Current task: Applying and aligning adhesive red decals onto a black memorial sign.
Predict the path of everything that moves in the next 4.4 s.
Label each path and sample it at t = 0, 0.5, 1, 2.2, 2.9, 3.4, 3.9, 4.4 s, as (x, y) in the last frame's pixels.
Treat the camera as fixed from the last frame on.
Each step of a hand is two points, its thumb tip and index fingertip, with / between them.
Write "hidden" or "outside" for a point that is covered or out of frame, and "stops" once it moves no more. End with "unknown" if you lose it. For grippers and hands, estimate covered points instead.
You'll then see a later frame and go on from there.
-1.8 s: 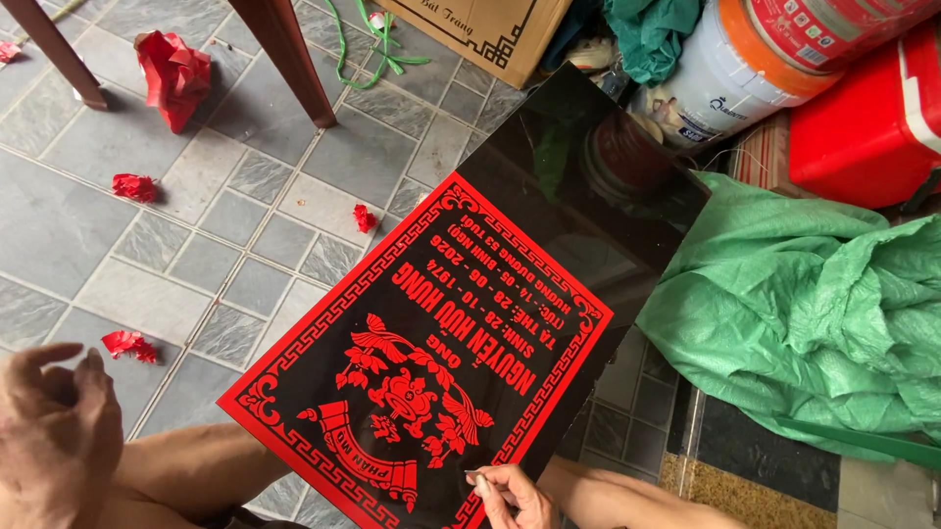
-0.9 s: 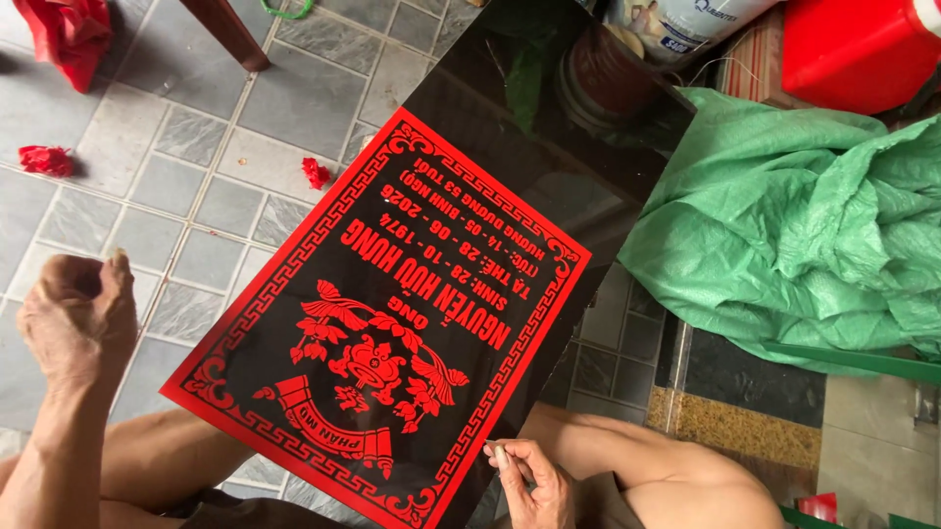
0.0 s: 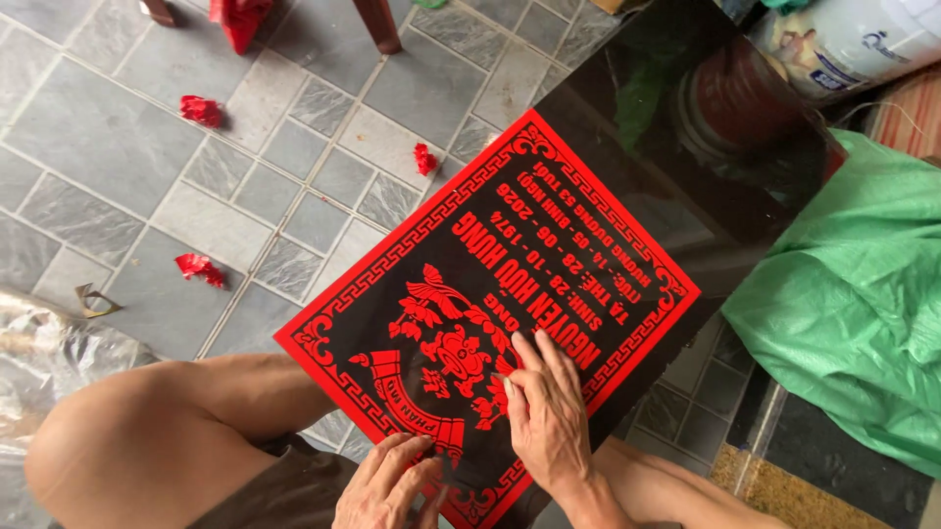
small metal blade: (509, 417) (489, 372) hidden (471, 476) (521, 367) (512, 354) (514, 349) (526, 341)
left hand: (442, 489)/(435, 463) (373, 449)/(352, 449) (383, 455)/(369, 452) (401, 503)/(396, 479) (458, 434)/(461, 390) (483, 400)/(488, 352) (487, 400)/(500, 343) (494, 377)/(512, 329)
right hand: (511, 380)/(515, 377) (496, 376)/(505, 379) (491, 377)/(495, 376) (482, 478)/(490, 481) (527, 374)/(521, 377) (513, 354)/(510, 368) (514, 353)/(510, 364) (536, 346)/(522, 355)

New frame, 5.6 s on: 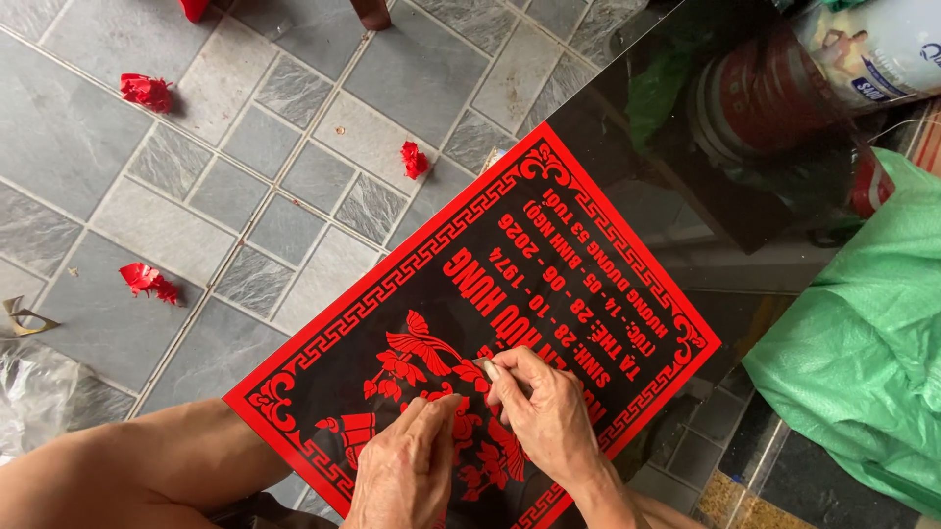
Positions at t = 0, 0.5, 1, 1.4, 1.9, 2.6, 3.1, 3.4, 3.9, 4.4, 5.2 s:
small metal blade: (482, 363) (483, 359) (476, 366) (479, 367) (487, 364) hidden hidden hidden (453, 466) (465, 466) outside
left hand: (448, 427)/(456, 392) (441, 428)/(454, 383) (434, 427)/(454, 365) (447, 421)/(462, 355) (445, 385)/(472, 354) (190, 486)/(212, 481) (44, 295)/(46, 293) (33, 333)/(2, 302) (359, 465)/(372, 393) (366, 451)/(377, 386) outside
right hand: (493, 369)/(487, 374) (489, 366)/(486, 378) (482, 371)/(475, 385) (479, 369)/(474, 387) (497, 372)/(480, 382) (459, 471)/(465, 466) (411, 420)/(417, 417) (474, 479)/(479, 476) (460, 477)/(463, 471) (477, 472)/(477, 466) outside

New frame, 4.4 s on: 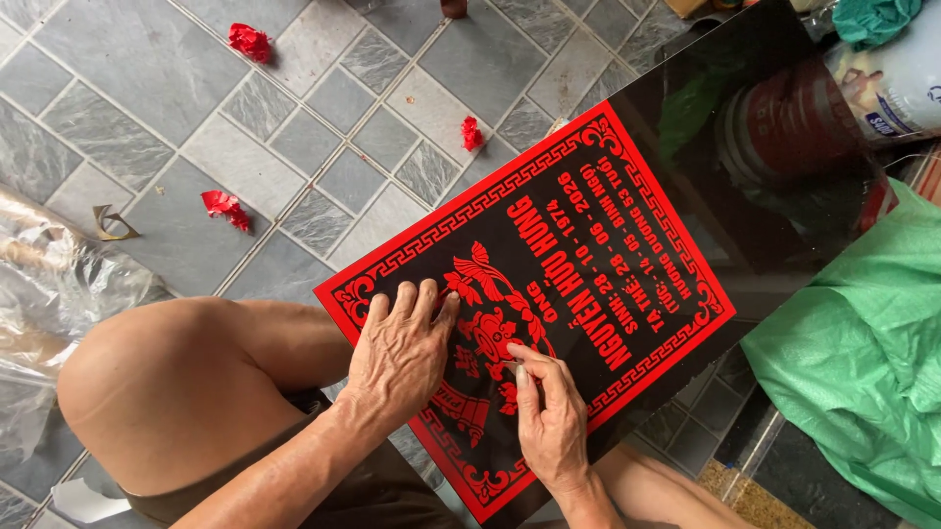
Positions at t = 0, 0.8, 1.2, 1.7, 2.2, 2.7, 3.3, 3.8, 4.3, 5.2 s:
black memorial sign with red decal: (610, 245) (610, 245) (610, 245) (610, 245) (610, 245) (610, 245) (610, 245) (598, 251) (587, 257) (587, 257)
small metal blade: (513, 366) (524, 440) (508, 471) (564, 482) (538, 494) (513, 493) (525, 488) (605, 414) (673, 351) (677, 348)
left hand: (433, 342)/(448, 290) (407, 452)/(425, 439) (412, 437)/(428, 439) (410, 448)/(423, 443) (425, 443)/(435, 440) (422, 424)/(432, 432) (397, 414)/(405, 420) unknown
right hand: (523, 372)/(523, 368) (532, 444)/(536, 444) (519, 474)/(524, 475) (580, 486)/(583, 489) (549, 501)/(554, 503) (524, 488)/(534, 499) (539, 492)/(545, 498) (617, 398)/(619, 400) (679, 355)/(668, 360) (681, 349)/(666, 355)

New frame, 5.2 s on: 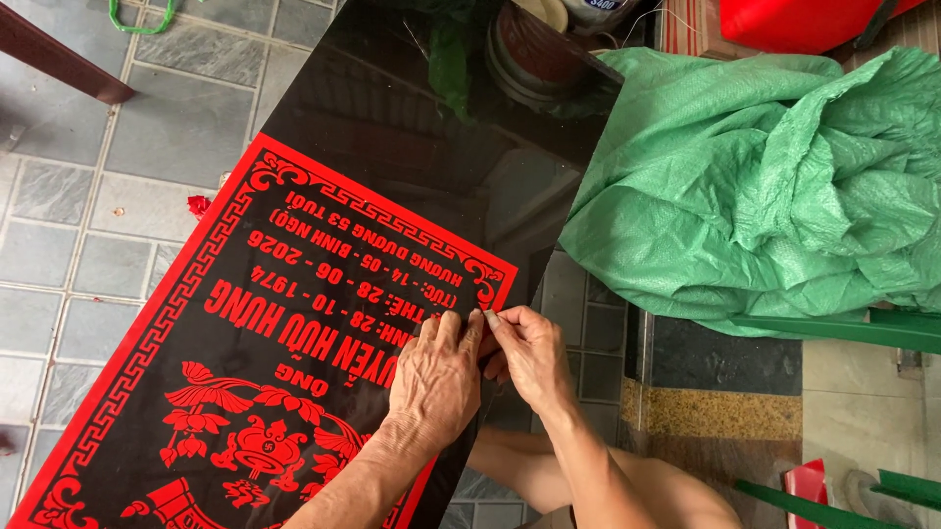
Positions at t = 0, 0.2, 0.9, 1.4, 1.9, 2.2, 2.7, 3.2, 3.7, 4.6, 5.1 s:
small metal blade: (490, 316) (483, 320) (489, 319) (485, 319) (417, 449) (462, 404) (486, 390) (533, 389) (427, 362) (455, 354) (557, 227)
left hand: (469, 361)/(472, 309) (458, 362)/(466, 316) (459, 365)/(467, 312) (461, 365)/(468, 313) (384, 447)/(376, 459) (148, 446)/(167, 449) outside outside outside (90, 423)/(92, 420) (16, 468)/outside
right hand: (492, 316)/(486, 328) (493, 324)/(482, 335) (494, 321)/(486, 329) (490, 323)/(480, 329) (424, 455)/(421, 458) (474, 413)/(468, 408) (500, 395)/(494, 389) (553, 390)/(552, 378) (434, 368)/(436, 363) (467, 362)/(464, 363) (563, 236)/(558, 239)

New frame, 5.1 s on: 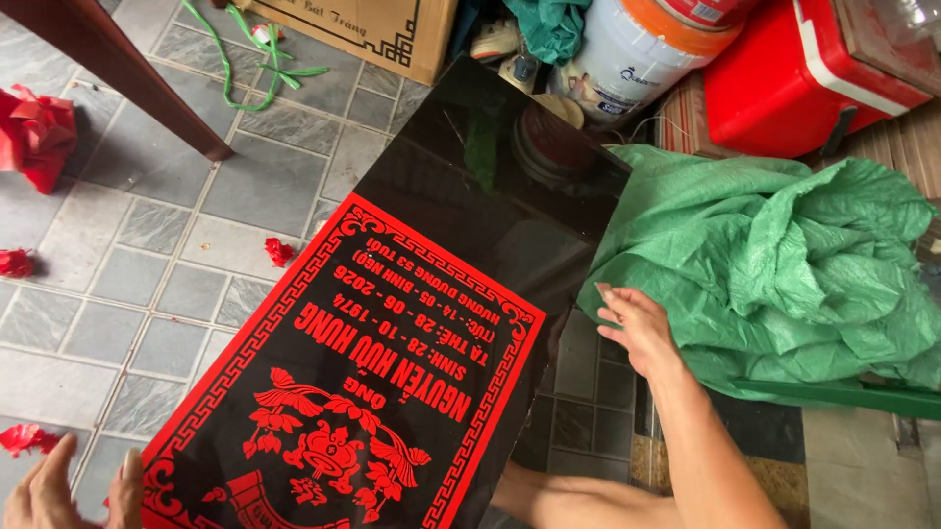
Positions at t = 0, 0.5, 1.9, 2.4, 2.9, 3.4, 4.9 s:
black memorial sign with red decal: (416, 312) (432, 314) (441, 343) (434, 340) (430, 361) stops
small metal blade: (603, 288) (588, 236) (622, 416) (609, 431) (593, 439) (555, 437) (418, 478)
left hand: (133, 462)/(70, 454) outside (89, 384)/(143, 396) (78, 351)/(127, 372) outside outside outside
right hand: (609, 296)/(603, 299) (596, 241)/(594, 238) (627, 423)/(611, 405) (613, 439)/(600, 430) (605, 457)/(591, 442) (567, 446)/(558, 447) (431, 483)/(424, 483)

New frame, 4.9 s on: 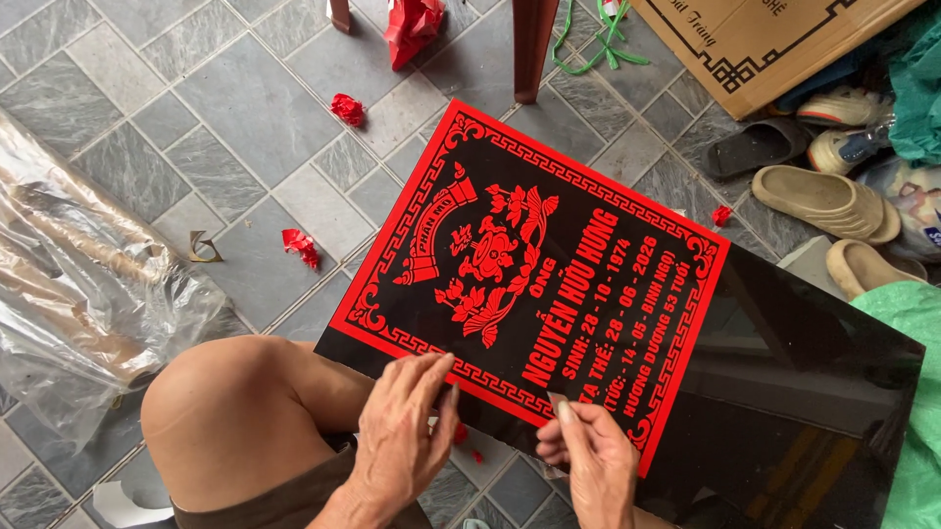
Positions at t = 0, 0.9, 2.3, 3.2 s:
small metal blade: (557, 400) (510, 351) (620, 446) (615, 447)
left hand: (455, 399)/(452, 359) (445, 329)/(444, 286) (498, 471)/(476, 473) (530, 474)/(547, 429)
right hand: (569, 410)/(559, 408) (521, 355)/(507, 359) (625, 456)/(611, 453) (621, 455)/(608, 452)

